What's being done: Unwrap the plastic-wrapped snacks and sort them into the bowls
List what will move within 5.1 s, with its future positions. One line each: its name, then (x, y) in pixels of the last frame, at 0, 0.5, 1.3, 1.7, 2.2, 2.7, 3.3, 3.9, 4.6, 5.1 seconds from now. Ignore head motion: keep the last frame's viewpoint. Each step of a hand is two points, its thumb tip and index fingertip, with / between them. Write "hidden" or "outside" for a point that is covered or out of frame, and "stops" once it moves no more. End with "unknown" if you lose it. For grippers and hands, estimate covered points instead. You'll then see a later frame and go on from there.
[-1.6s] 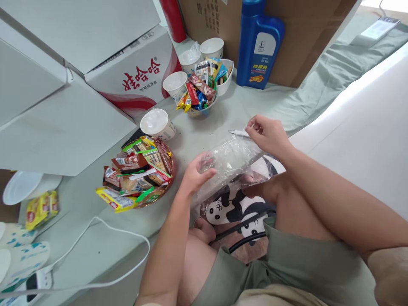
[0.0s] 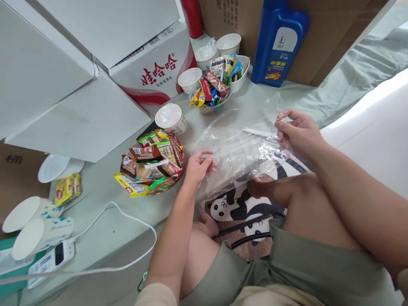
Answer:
clear plastic wrap: (242, 153) (241, 154) (258, 157) (242, 165) (236, 169) (239, 142) (231, 139) (240, 126) (231, 167) (227, 152)
left hand: (216, 156)/(212, 154) (211, 154)/(206, 155) (206, 157)/(209, 151) (212, 154)/(208, 144) (215, 163)/(217, 149) (216, 147)/(223, 141) (221, 146)/(215, 145) (225, 152)/(221, 137) (228, 159)/(225, 152) (221, 150)/(216, 145)
right hand: (269, 124)/(278, 121) (272, 137)/(270, 123) (295, 145)/(303, 154) (284, 183)/(285, 190) (247, 166)/(241, 154) (253, 139)/(243, 136) (237, 145)/(237, 148) (250, 149)/(265, 106) (245, 147)/(247, 155) (238, 151)/(240, 147)

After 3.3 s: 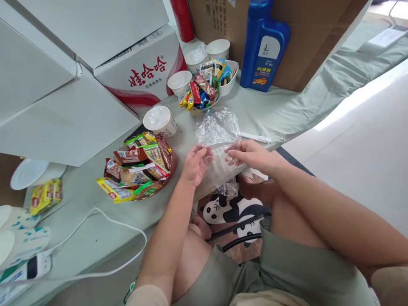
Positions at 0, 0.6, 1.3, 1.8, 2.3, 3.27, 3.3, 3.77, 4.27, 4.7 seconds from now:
clear plastic wrap: (219, 143) (226, 130) (218, 170) (215, 156) (217, 156) (202, 161) (200, 158) (152, 115) (153, 117) (154, 119)
left hand: (208, 149)/(203, 148) (212, 156)/(209, 140) (215, 162)/(212, 156) (209, 153)/(205, 148) (199, 156)/(203, 161) (200, 161)/(201, 159) (199, 161)/(200, 158) (209, 167)/(212, 169) (204, 169)/(208, 170) (202, 163)/(205, 161)
right hand: (224, 149)/(225, 152) (236, 152)/(249, 111) (232, 151)/(234, 158) (226, 154)/(228, 150) (236, 145)/(231, 145) (205, 165)/(205, 157) (203, 160)/(203, 152) (156, 113)/(148, 109) (156, 131)/(155, 131) (182, 108)/(177, 103)

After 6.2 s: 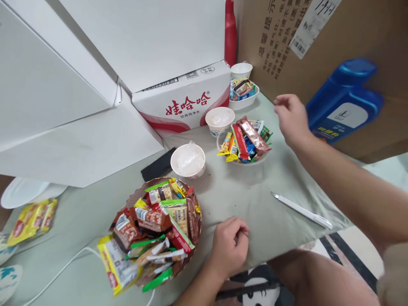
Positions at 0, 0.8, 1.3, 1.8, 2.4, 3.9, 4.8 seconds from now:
clear glass bowl of snacks: (245, 143) (260, 116) (251, 99) (246, 87) stops
paper cup with blue print: (188, 162) (188, 162) (188, 162) (188, 162) (188, 162) (200, 152) (240, 127)
paper cup with blue print: (220, 122) (220, 122) (220, 122) (220, 122) (259, 119) (277, 99) (277, 99)
left hand: (240, 233)/(248, 239) (242, 232)/(247, 237) (241, 233)/(248, 238) (242, 233)/(249, 238) (242, 232)/(248, 237) (244, 234)/(250, 237) (248, 236)/(257, 237)
right hand: (273, 108)/(270, 103) (264, 135)/(257, 139) (260, 116)/(257, 114) (247, 127)/(246, 112) (254, 125)/(254, 123) (213, 159)/(214, 158) (242, 150)/(243, 135)

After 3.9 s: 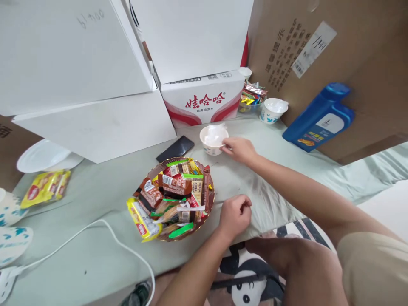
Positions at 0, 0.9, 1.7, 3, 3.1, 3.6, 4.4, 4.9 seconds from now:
brown bowl of snacks: (173, 198) (173, 198) (199, 184) (255, 148) (255, 148) (259, 142) (265, 138) (265, 138)
paper cup with blue print: (214, 139) (249, 122) (266, 118) (237, 117) (236, 118) (247, 112) (249, 115) (249, 115)
left hand: (245, 208)/(250, 210) (248, 210)/(255, 211) (183, 203)/(177, 191) (256, 172)/(244, 146) (255, 171)/(245, 146) (263, 162)/(251, 139) (246, 171)/(242, 168) (102, 210)/(114, 210)
right hand: (222, 148)/(222, 148) (247, 142)/(249, 131) (234, 187)/(233, 174) (244, 120)/(243, 115) (245, 120)/(240, 112) (263, 104)/(259, 91) (270, 195)/(266, 176) (131, 203)/(110, 197)

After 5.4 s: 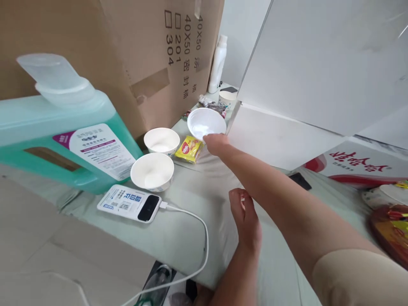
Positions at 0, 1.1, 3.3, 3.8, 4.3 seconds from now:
white plastic bowl: (207, 124) (355, 239) outside stops
yellow wrapped snack pack: (189, 149) (189, 149) (270, 220) (261, 216) (273, 223)
paper cup with blue print: (153, 173) (153, 173) outside outside (354, 205)
right hand: (210, 144)/(205, 142) (329, 246)/(333, 225) outside outside (368, 227)/(349, 222)

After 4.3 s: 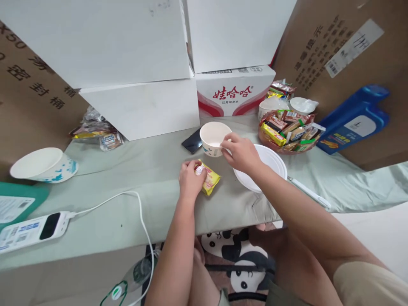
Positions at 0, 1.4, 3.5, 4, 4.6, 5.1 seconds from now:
yellow wrapped snack pack: (208, 178) (198, 172) (201, 173) (233, 194) (258, 186) (255, 185)
paper cup with blue print: (215, 139) (214, 149) stops
white utility knife: (309, 192) (297, 154) (306, 125) (295, 197) (295, 197) (282, 198)
left hand: (202, 170)/(201, 164) (212, 177)/(197, 161) (209, 178)/(197, 161) (233, 191)/(241, 179) (279, 211)/(249, 173) (277, 209)/(253, 179)
right hand: (223, 150)/(220, 152) (295, 143)/(290, 145) (289, 127)/(289, 127) (277, 201)/(276, 198) (275, 205)/(275, 196) (287, 211)/(281, 218)

